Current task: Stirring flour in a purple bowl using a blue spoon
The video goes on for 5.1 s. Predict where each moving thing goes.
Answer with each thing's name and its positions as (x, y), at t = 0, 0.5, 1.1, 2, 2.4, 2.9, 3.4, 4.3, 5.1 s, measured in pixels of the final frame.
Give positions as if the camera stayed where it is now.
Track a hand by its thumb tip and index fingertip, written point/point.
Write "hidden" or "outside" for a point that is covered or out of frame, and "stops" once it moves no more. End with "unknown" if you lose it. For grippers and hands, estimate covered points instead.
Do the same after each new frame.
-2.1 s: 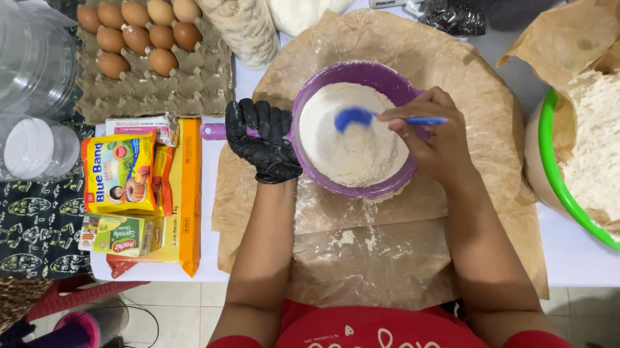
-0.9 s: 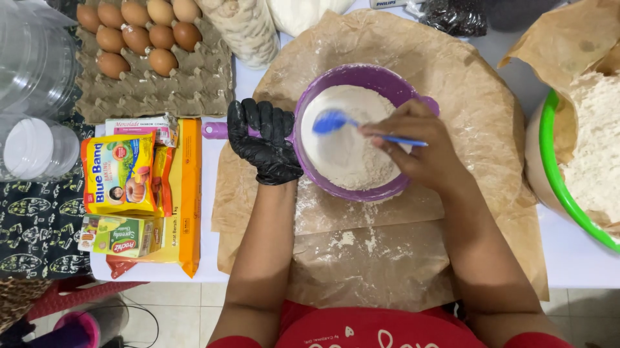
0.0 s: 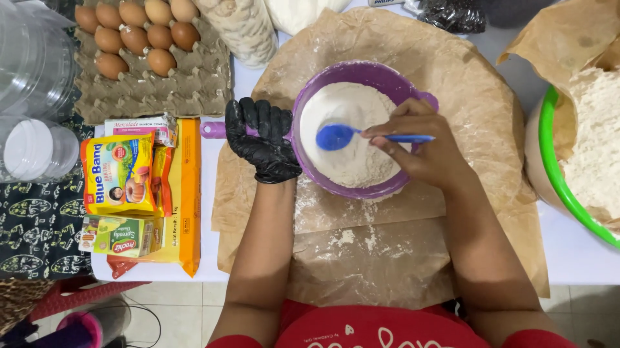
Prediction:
blue plastic spoon: (371, 135) (395, 111) (400, 131) (377, 148) (363, 147) (369, 124) (395, 100) (385, 104) (385, 131)
left hand: (232, 109)/(251, 126) (232, 110)/(250, 127) (229, 112)/(248, 128) (225, 118)/(245, 132) (227, 124)/(251, 135) (230, 114)/(251, 129) stops
right hand: (371, 141)/(369, 137) (394, 112)/(387, 108) (394, 125)/(397, 135) (368, 151)/(375, 152) (363, 136)/(359, 156) (374, 135)/(363, 127) (398, 101)/(394, 99) (393, 112)/(384, 103) (396, 127)/(385, 128)

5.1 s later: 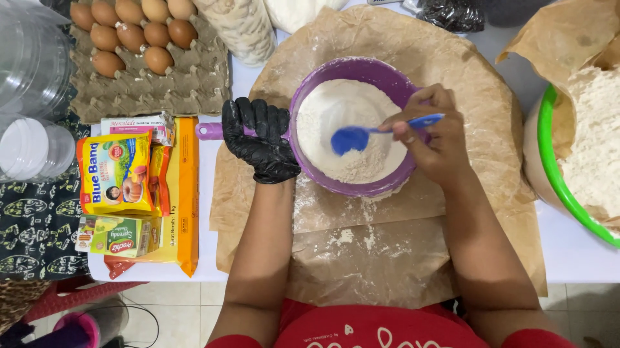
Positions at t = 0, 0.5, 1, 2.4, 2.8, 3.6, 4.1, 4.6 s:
blue plastic spoon: (385, 130) (378, 111) (388, 125) (381, 106) (389, 115) (398, 98) stops
right hand: (395, 126)/(384, 127) (387, 120)/(379, 112) (396, 120)/(389, 124) (392, 116)/(384, 108) (399, 115)/(391, 116) (411, 99)/(398, 98) (412, 101)/(405, 103) (412, 103)/(404, 113)

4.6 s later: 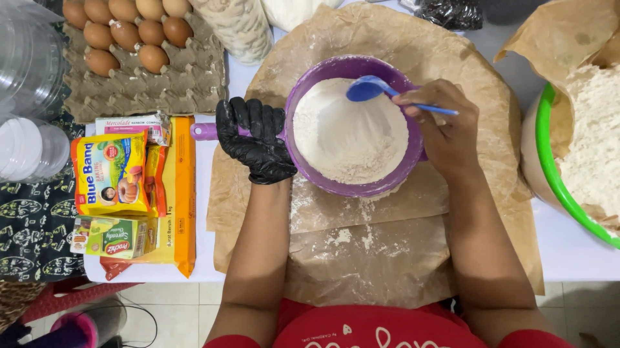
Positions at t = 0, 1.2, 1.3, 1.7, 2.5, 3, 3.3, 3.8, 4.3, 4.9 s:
blue plastic spoon: (398, 97) (402, 98) (401, 97) (399, 108) (409, 118) (369, 133) (387, 111) (382, 106) (388, 138) (374, 123)
left hand: (223, 111)/(241, 126) (221, 110)/(241, 129) (216, 121)/(239, 129) (215, 115)/(239, 128) (215, 121)/(238, 132) (217, 128)/(241, 136) (215, 118)/(240, 132) stops
right hand: (410, 101)/(402, 111) (413, 105)/(399, 99) (412, 102)/(399, 99) (409, 104)/(396, 108) (407, 121)/(402, 125) (377, 126)/(369, 134) (403, 129)/(385, 116) (394, 110)/(384, 105) (398, 129)/(387, 136) (385, 127)/(375, 124)

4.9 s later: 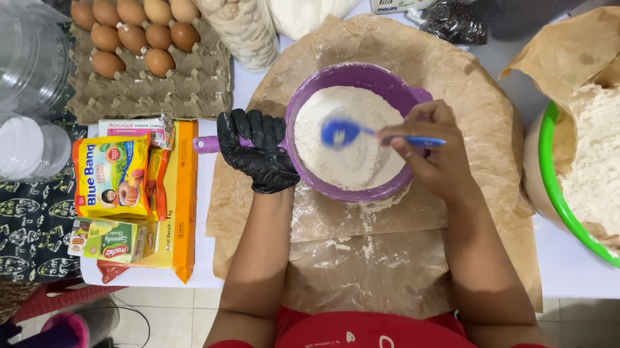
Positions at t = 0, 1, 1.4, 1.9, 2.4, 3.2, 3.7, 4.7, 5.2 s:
purple sieve bowl with handle: (353, 131) (352, 131) (354, 131) (353, 131) (352, 132) (353, 133) (355, 134) (351, 132) (365, 137)
blue plastic spoon: (380, 136) (383, 127) (396, 118) (395, 149) (405, 120) (388, 130) (393, 115) (389, 148) (367, 173)
left hand: (222, 123)/(243, 138) (222, 126)/(244, 138) (225, 125)/(245, 138) (223, 123)/(244, 137) (220, 129)/(244, 139) (224, 123)/(244, 136) (226, 121)/(245, 137) (222, 126)/(244, 138) (232, 129)/(257, 145)
right hand: (391, 140)/(380, 137) (393, 139)/(383, 132) (405, 123)/(397, 122) (399, 141)/(390, 146) (407, 119)/(398, 118) (394, 130)/(386, 130) (391, 128)/(386, 121) (390, 152)/(383, 149) (361, 173)/(362, 168)

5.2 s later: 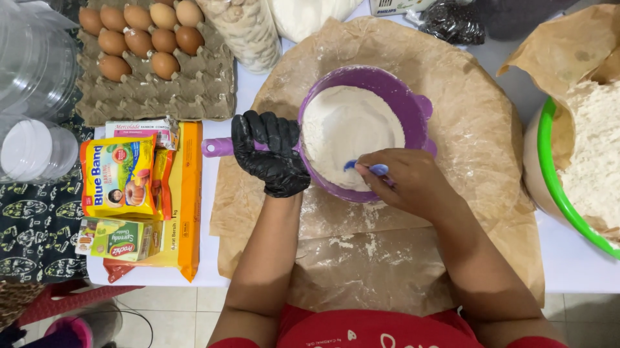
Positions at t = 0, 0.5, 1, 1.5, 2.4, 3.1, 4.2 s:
blue plastic spoon: (367, 168) (373, 157) (373, 136) (395, 118) (395, 114) (380, 125) (392, 126)
left hand: (236, 127)/(259, 142) (244, 128)/(265, 146) (244, 126)/(266, 145) (231, 125)/(254, 139) (226, 121)/(248, 136) (230, 118)/(252, 135) (230, 116)/(250, 134)
right hand: (361, 168)/(362, 164) (371, 149)/(368, 158) (373, 131)/(363, 144) (393, 112)/(388, 128) (419, 114)/(393, 115) (398, 119)/(397, 125) (391, 125)/(388, 126)

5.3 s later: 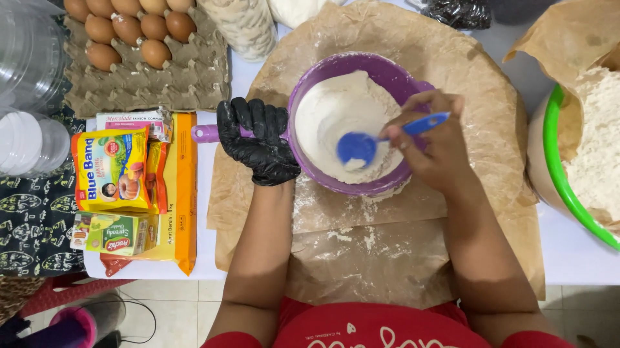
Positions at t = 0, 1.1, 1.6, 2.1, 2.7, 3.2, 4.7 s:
blue plastic spoon: (389, 136) (398, 125) (368, 165) (350, 114) (403, 90) (395, 105) (400, 96)
right hand: (391, 130)/(390, 135) (399, 136)/(391, 136) (364, 172)/(361, 167) (348, 104)/(350, 108) (414, 68)/(401, 86) (396, 105)/(388, 107) (413, 84)/(410, 93)

